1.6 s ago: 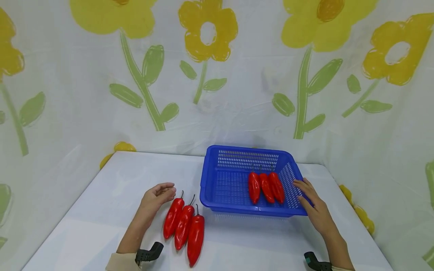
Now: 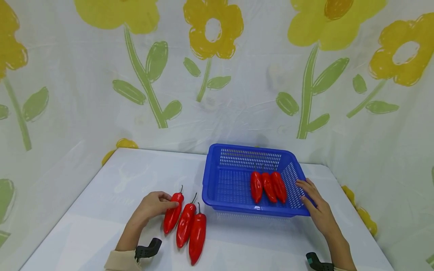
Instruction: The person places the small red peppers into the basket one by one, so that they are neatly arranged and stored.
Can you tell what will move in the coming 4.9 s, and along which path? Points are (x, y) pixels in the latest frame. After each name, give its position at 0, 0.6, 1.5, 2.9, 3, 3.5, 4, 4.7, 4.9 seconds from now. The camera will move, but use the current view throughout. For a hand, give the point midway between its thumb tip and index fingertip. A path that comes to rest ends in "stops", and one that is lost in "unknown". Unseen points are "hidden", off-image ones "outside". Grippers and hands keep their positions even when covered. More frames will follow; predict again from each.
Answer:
red pepper: (173, 213) (174, 206) (184, 194) (221, 172) (222, 172) (228, 169) (236, 169) (242, 177) (243, 177)
left hand: (171, 205) (173, 197) (181, 183) (216, 163) (218, 163) (223, 160) (232, 161) (240, 170) (240, 169)

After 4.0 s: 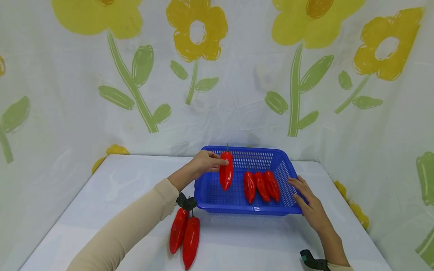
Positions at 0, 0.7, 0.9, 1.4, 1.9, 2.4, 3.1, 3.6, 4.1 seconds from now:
red pepper: (227, 170) (233, 178) (235, 178) (236, 178) (237, 182) (240, 185) stops
left hand: (223, 162) (231, 171) (232, 170) (232, 170) (235, 173) (238, 177) (238, 174) (241, 165) (232, 164)

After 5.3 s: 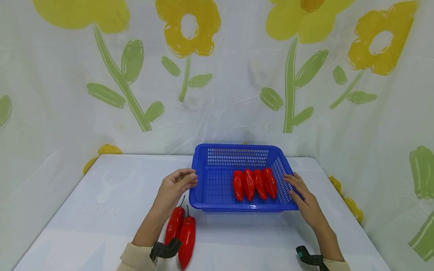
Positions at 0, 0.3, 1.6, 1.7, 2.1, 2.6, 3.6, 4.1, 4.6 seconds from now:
red pepper: (174, 227) (174, 227) (174, 227) (174, 227) (171, 231) (171, 232) (166, 218) (169, 204) (177, 191)
left hand: (192, 174) (184, 180) (171, 202) (171, 203) (172, 212) (174, 222) (165, 209) (168, 192) (177, 179)

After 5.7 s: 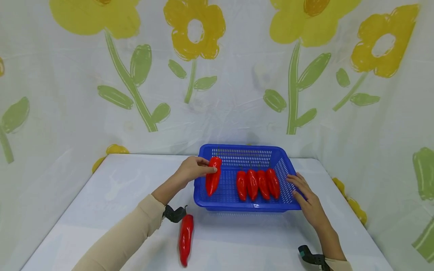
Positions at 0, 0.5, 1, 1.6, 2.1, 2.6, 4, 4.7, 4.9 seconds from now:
red pepper: (213, 175) (221, 173) (227, 175) (228, 180) (231, 182) stops
left hand: (211, 169) (218, 166) (225, 168) (226, 172) (229, 175) (231, 178) (229, 166) (204, 175) (197, 177)

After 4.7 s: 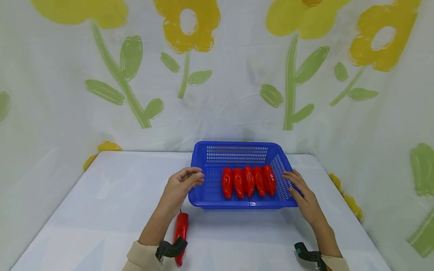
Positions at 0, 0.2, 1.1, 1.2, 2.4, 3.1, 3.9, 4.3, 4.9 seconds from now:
long red pepper: (181, 236) (181, 236) (181, 236) (181, 236) (181, 243) (183, 246) (177, 224) (180, 203) (198, 178)
left hand: (199, 173) (192, 176) (180, 194) (178, 197) (181, 227) (183, 233) (175, 209) (177, 186) (195, 164)

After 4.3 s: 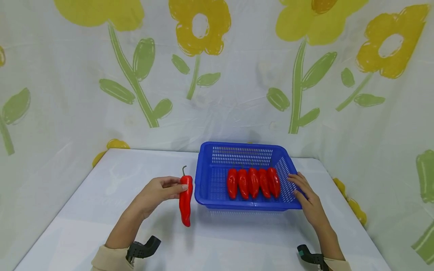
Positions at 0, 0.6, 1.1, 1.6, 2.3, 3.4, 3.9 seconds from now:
long red pepper: (186, 200) (204, 177) (213, 171) (219, 173) (222, 176) (222, 184) (220, 183)
left hand: (183, 184) (201, 163) (210, 158) (217, 163) (221, 164) (223, 171) (224, 166)

